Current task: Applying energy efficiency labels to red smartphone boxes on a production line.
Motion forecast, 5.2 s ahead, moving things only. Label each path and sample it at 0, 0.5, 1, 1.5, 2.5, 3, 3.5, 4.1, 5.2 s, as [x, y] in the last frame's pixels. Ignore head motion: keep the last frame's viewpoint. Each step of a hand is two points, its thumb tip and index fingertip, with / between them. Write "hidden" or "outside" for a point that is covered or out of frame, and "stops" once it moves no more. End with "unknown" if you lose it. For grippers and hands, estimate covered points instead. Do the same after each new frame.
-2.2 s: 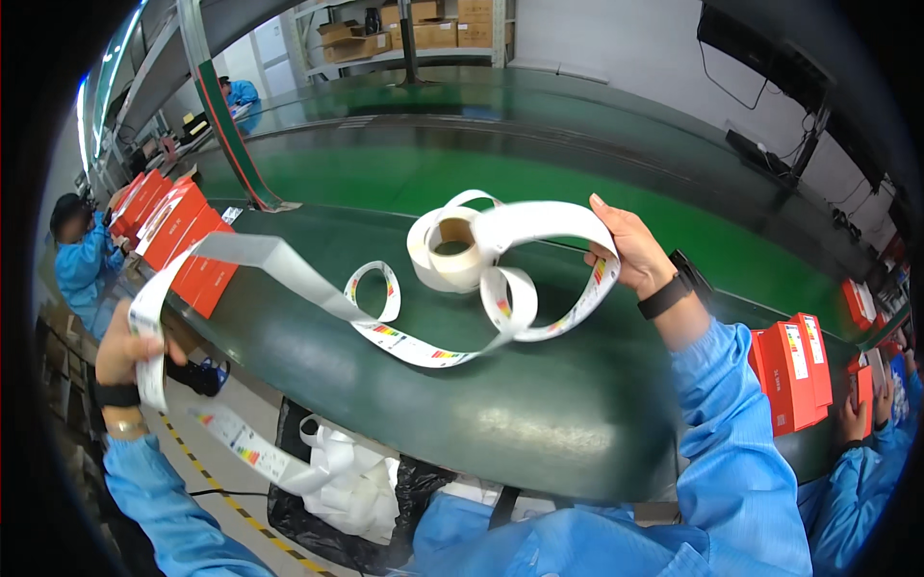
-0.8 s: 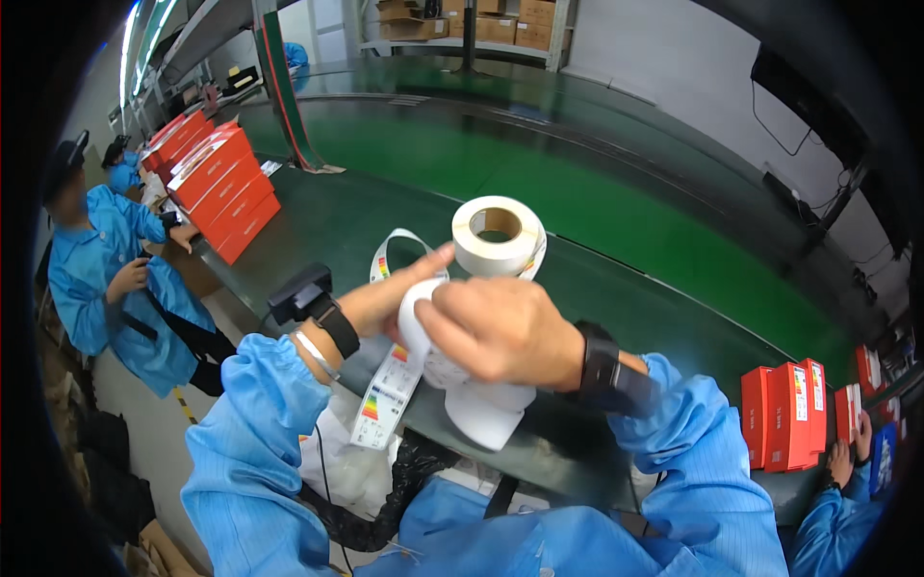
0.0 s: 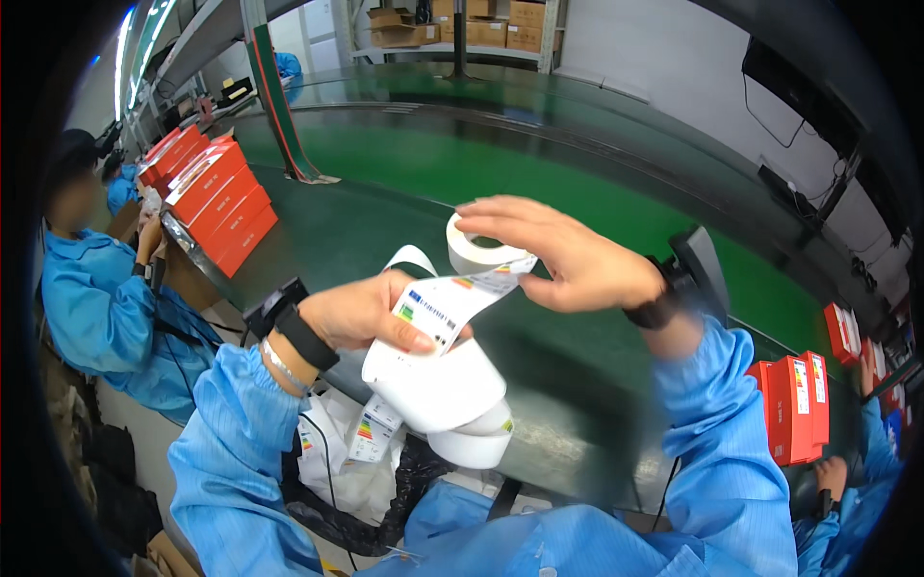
roll and strip of energy labels: [440, 325] [463, 228] [388, 252] [357, 277] [416, 322] [379, 272] [378, 252] [374, 319] [409, 359]
left hand: [430, 358]/[461, 330] [336, 344]/[343, 330] [272, 318]/[275, 312] [413, 252]/[417, 260] [298, 415]/[316, 399] [358, 362]/[371, 358] [252, 442]/[245, 431] [325, 356]/[347, 368] [398, 459]/[401, 425]
right hand: [527, 275]/[464, 223] [626, 136]/[619, 120] [559, 224]/[541, 152] [423, 251]/[368, 151] [554, 134]/[528, 99] [415, 173]/[394, 150] [567, 85]/[560, 76] [484, 252]/[477, 220] [427, 357]/[419, 371]

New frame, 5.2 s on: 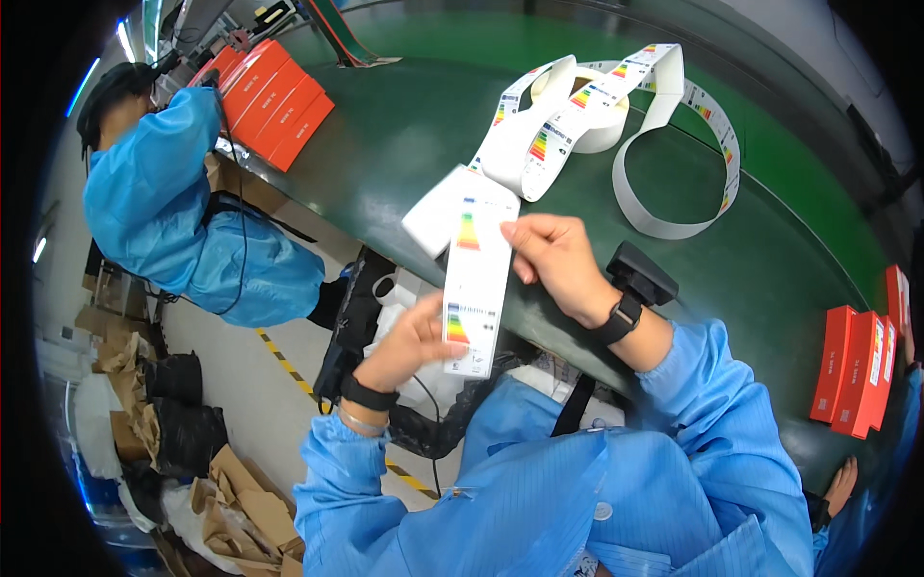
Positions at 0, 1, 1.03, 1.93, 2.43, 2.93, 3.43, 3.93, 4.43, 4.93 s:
roll and strip of energy labels: [484, 231] [496, 209] [494, 205] [492, 203] [477, 203] [482, 203] [467, 200] [465, 221] [503, 205] [515, 174]
left hand: [464, 350]/[470, 310] [504, 345]/[506, 327] [504, 345]/[506, 329] [544, 370]/[554, 363] [471, 348]/[442, 321] [498, 371]/[475, 349] [457, 354]/[442, 327] [440, 330]/[433, 294] [515, 295]/[532, 290] [549, 257]/[564, 245]
right hand: [505, 227]/[495, 244] [523, 220]/[517, 227] [524, 220]/[518, 227] [526, 222]/[518, 227] [525, 237]/[523, 233] [504, 275]/[513, 278] [489, 244]/[490, 244] [482, 244]/[483, 249] [558, 253]/[554, 257] [644, 264]/[634, 259]

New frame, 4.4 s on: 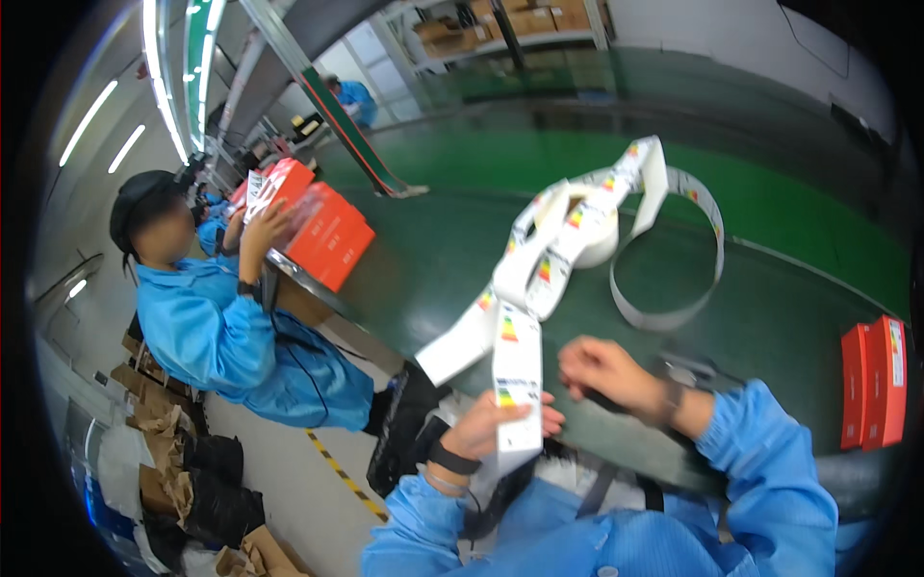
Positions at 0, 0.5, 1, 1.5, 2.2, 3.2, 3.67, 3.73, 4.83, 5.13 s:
roll and strip of energy labels: [515, 332] [524, 303] [459, 336] [437, 350] [468, 335] [534, 324] [571, 318] [575, 319] [550, 350] [565, 365]
red smartphone box: hidden [384, 280] [384, 280] [410, 302] [398, 292] [686, 395] [699, 390] [700, 389] [706, 412] [702, 419]
red smartphone box: hidden [364, 240] [364, 240] [385, 262] [368, 227] [722, 320] [722, 313] [737, 319] [759, 344] [727, 345]
left hand: [530, 407]/[546, 399] [557, 371]/[572, 358] [416, 408]/[413, 383] [345, 325]/[347, 327] [334, 289]/[326, 276] [605, 356]/[591, 312] [630, 354]/[631, 326] [635, 355]/[635, 328] [612, 445]/[630, 396] [652, 452]/[655, 390]
right hand: [567, 366]/[565, 369] [646, 362]/[637, 359] [593, 329]/[576, 306] [418, 241]/[441, 228] [410, 212]/[426, 205] [749, 389]/[779, 346] [734, 403]/[752, 344] [740, 397]/[754, 342] [802, 347]/[790, 331] [774, 349]/[772, 326]

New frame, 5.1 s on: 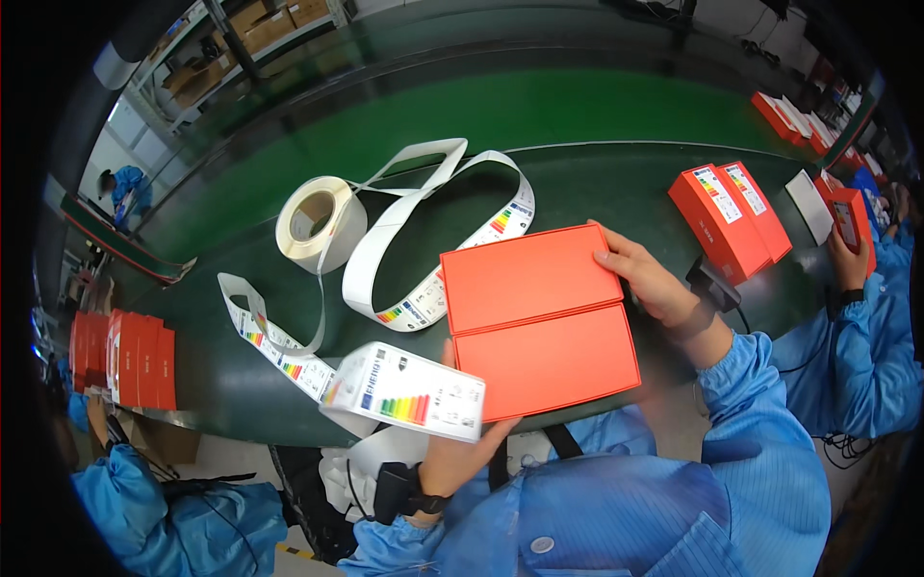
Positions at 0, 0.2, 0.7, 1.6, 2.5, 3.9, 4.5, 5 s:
roll and strip of energy labels: [368, 387] [373, 389] [319, 372] [280, 374] [356, 429] [347, 422] [335, 421] [333, 427]
red smartphone box: [546, 364] [558, 358] [538, 340] [538, 340] [545, 376] [542, 391] [545, 363] [543, 365]
red smartphone box: [530, 277] [503, 282] stops
left hand: [515, 417]/[475, 361] [518, 413]/[479, 358] [397, 433]/[402, 385] [308, 376]/[337, 359] [469, 453]/[481, 446] [470, 451]/[480, 436] [452, 437]/[454, 405] [375, 450]/[400, 404]
right hand: [596, 249]/[584, 225] [597, 242]/[592, 208] [412, 413]/[375, 381] [522, 362]/[498, 328] [506, 348]/[447, 300] [513, 353]/[454, 321] [539, 419]/[514, 341] [433, 448]/[399, 432]

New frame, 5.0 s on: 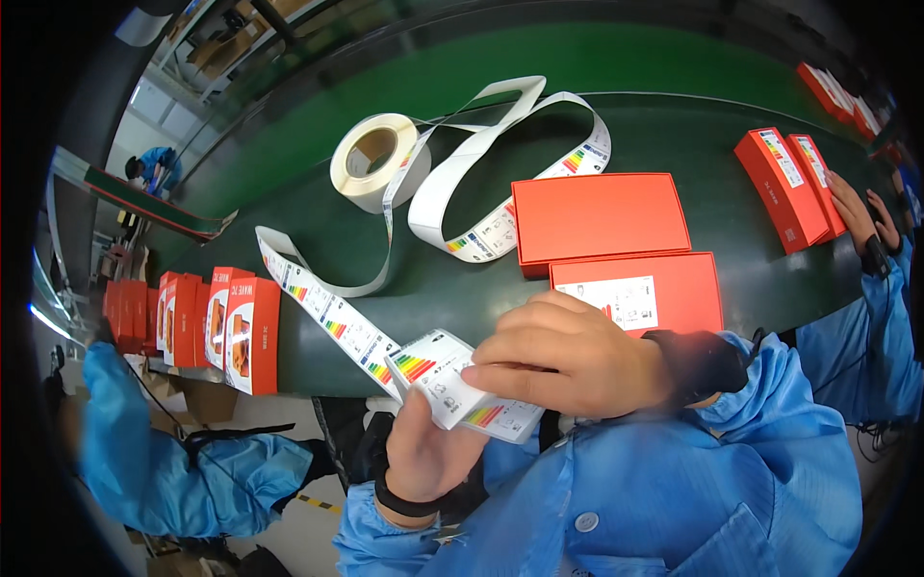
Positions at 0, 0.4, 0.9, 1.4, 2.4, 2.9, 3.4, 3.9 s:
roll and strip of energy labels: [404, 368] [377, 288] [399, 292] [407, 309] [411, 311] [418, 314] [416, 311] [371, 311]
red smartphone box: [638, 296] [638, 296] [638, 296] [638, 296] [638, 296] [638, 296] [654, 324] [671, 304]
red smartphone box: [599, 218] [599, 218] [599, 218] [577, 210] [580, 204] [581, 197] [637, 229] [705, 222]
left hand: [454, 395]/[482, 342] [420, 294]/[445, 271] [495, 300]/[510, 284] [504, 312]/[518, 301] [509, 314]/[519, 303] [523, 324]/[525, 312] [490, 321]/[505, 303] [418, 302]/[427, 295]
right hand: [518, 392]/[484, 372] [623, 289]/[603, 266] [545, 202]/[493, 152] [545, 204]/[484, 161] [546, 207]/[480, 168] [566, 272]/[528, 209] [649, 355]/[612, 263] [649, 373]/[646, 271]

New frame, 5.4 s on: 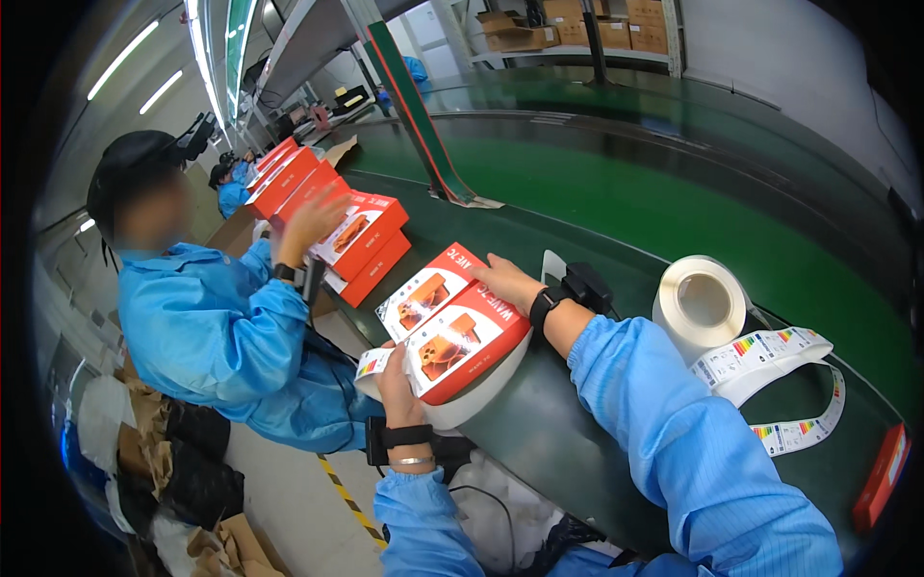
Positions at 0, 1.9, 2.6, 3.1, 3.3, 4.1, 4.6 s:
roll and strip of energy labels: [378, 368] [648, 485] [702, 513] [672, 531] [678, 528] [625, 500] [610, 504]
red smartphone box: [465, 343] [736, 545] [782, 530] [782, 530] [782, 530] [729, 553] [726, 552]
red smartphone box: [430, 291] [763, 470] [771, 464] stops
left hand: [396, 346]/[390, 340] [692, 519]/[693, 500] [683, 571]/[701, 550] [680, 541]/[701, 523] [685, 533]/[699, 511] outside [639, 574]/[649, 576]
right hand: [469, 264]/[489, 255] [765, 540]/[777, 519] [728, 568]/[744, 537] [703, 569]/[705, 558] outside/[708, 570] [726, 529]/[715, 482] [720, 523]/[719, 471]

